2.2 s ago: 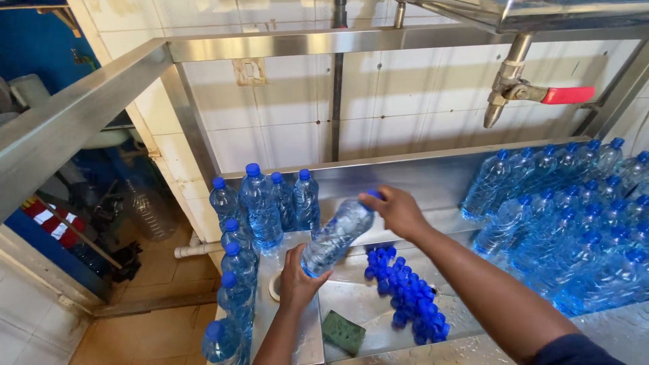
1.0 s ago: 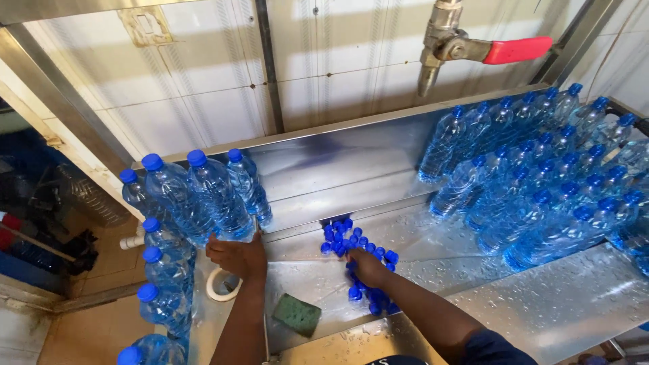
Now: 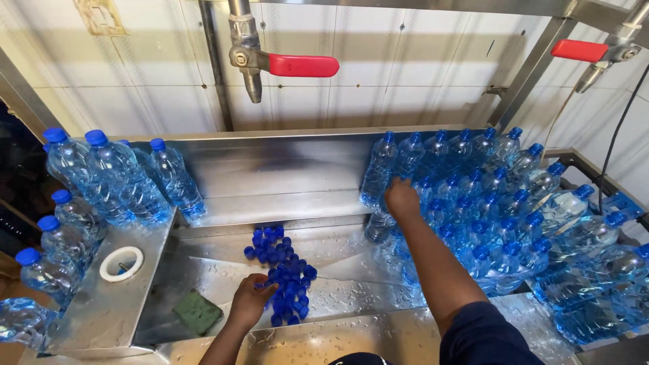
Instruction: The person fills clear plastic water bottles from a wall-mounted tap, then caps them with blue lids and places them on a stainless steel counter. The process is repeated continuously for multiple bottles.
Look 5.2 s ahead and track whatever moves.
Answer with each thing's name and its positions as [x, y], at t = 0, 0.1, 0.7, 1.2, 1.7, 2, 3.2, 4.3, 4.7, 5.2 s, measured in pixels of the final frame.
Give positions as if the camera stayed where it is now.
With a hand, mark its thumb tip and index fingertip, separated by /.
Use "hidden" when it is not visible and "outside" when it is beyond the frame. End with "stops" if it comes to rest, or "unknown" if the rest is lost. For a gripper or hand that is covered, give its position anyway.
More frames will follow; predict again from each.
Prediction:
clear plastic water bottle: [382, 220] [377, 216] [281, 275] [262, 287] [220, 285] [197, 258] [70, 212] [88, 205] stops
clear plastic water bottle: hidden hidden hidden hidden hidden hidden hidden hidden [261, 273] [221, 286]
blue bottle cap: hidden hidden [337, 240] [323, 265] [274, 253] [168, 252] [27, 174] [43, 161] stops
blue bottle cap: hidden hidden hidden hidden hidden hidden hidden hidden [302, 213] [268, 235]
left hand: [276, 282]/[269, 279] [279, 278]/[274, 281] [233, 285]/[238, 279] [210, 305]/[199, 285] [187, 335]/[168, 305] [222, 266]/[198, 243] [111, 229]/[56, 234] [252, 291]/[238, 285] [219, 282]/[248, 284] [191, 285]/[221, 294]
right hand: [391, 188]/[396, 184] [377, 196]/[379, 191] [338, 245]/[335, 228] [327, 255]/[331, 266] [279, 238]/[270, 245] [172, 253]/[179, 236] [327, 262]/[326, 265] [346, 178]/[347, 172] [293, 198]/[296, 211] [299, 223]/[294, 211]

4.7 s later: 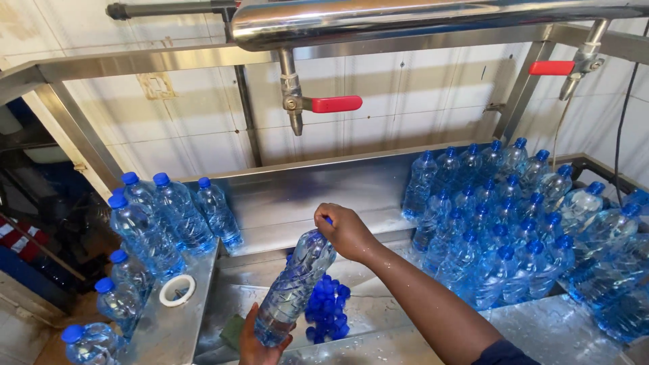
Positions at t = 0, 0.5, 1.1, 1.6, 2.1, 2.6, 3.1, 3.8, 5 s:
clear plastic water bottle: [294, 284] [259, 297] [271, 301] [202, 256] [177, 241] [180, 234] stops
blue bottle cap: [328, 221] [300, 243] [327, 263] [217, 218] [156, 207] [162, 197] [153, 197] stops
blue bottle cap: hidden hidden hidden hidden hidden hidden hidden [400, 230] [333, 263]
left hand: [253, 304]/[279, 306] [230, 306]/[256, 315] [273, 342]/[246, 296] [231, 281]/[196, 262] [229, 270]/[197, 257] [209, 268]/[185, 259] [255, 291]/[238, 275] [332, 300]/[322, 283] [338, 319]/[323, 277]
right hand: [317, 217]/[320, 228] [324, 239]/[318, 230] [351, 245]/[358, 261] [237, 211]/[249, 219] [175, 213]/[188, 198] [217, 278]/[217, 247] [303, 325]/[302, 318] [395, 237]/[391, 232] [338, 272]/[323, 277]

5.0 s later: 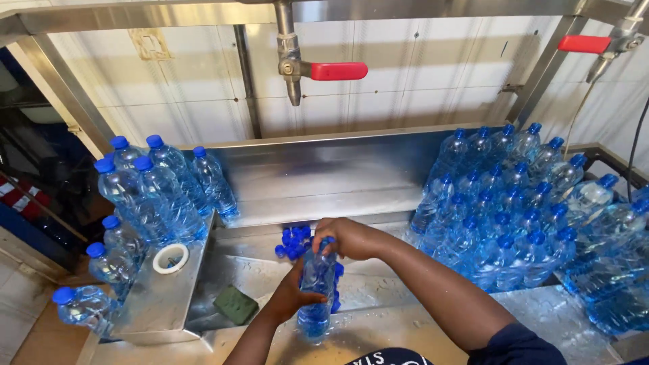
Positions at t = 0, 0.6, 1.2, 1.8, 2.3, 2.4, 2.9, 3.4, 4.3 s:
clear plastic water bottle: [317, 289] [300, 302] [305, 307] [303, 309] [306, 311] [306, 313] [305, 263] [301, 176] [289, 176]
blue bottle cap: [328, 242] hidden hidden hidden hidden hidden [337, 167] hidden hidden
red tap lever: [339, 71] [339, 71] [339, 71] [339, 71] [339, 71] [339, 71] [339, 71] [349, 66] [342, 56]
left hand: [329, 298]/[318, 255] [314, 318]/[305, 266] [322, 314]/[317, 284] [319, 323]/[298, 266] [324, 317]/[317, 285] [325, 317]/[319, 285] [324, 263]/[305, 240] [327, 165]/[289, 151] [313, 164]/[277, 146]
right hand: [332, 251]/[316, 255] [278, 264]/[272, 276] [284, 267]/[275, 276] [273, 271]/[269, 280] [282, 286]/[277, 295] [283, 288]/[277, 296] [317, 156]/[316, 158] [350, 48]/[349, 61] [334, 35]/[349, 56]

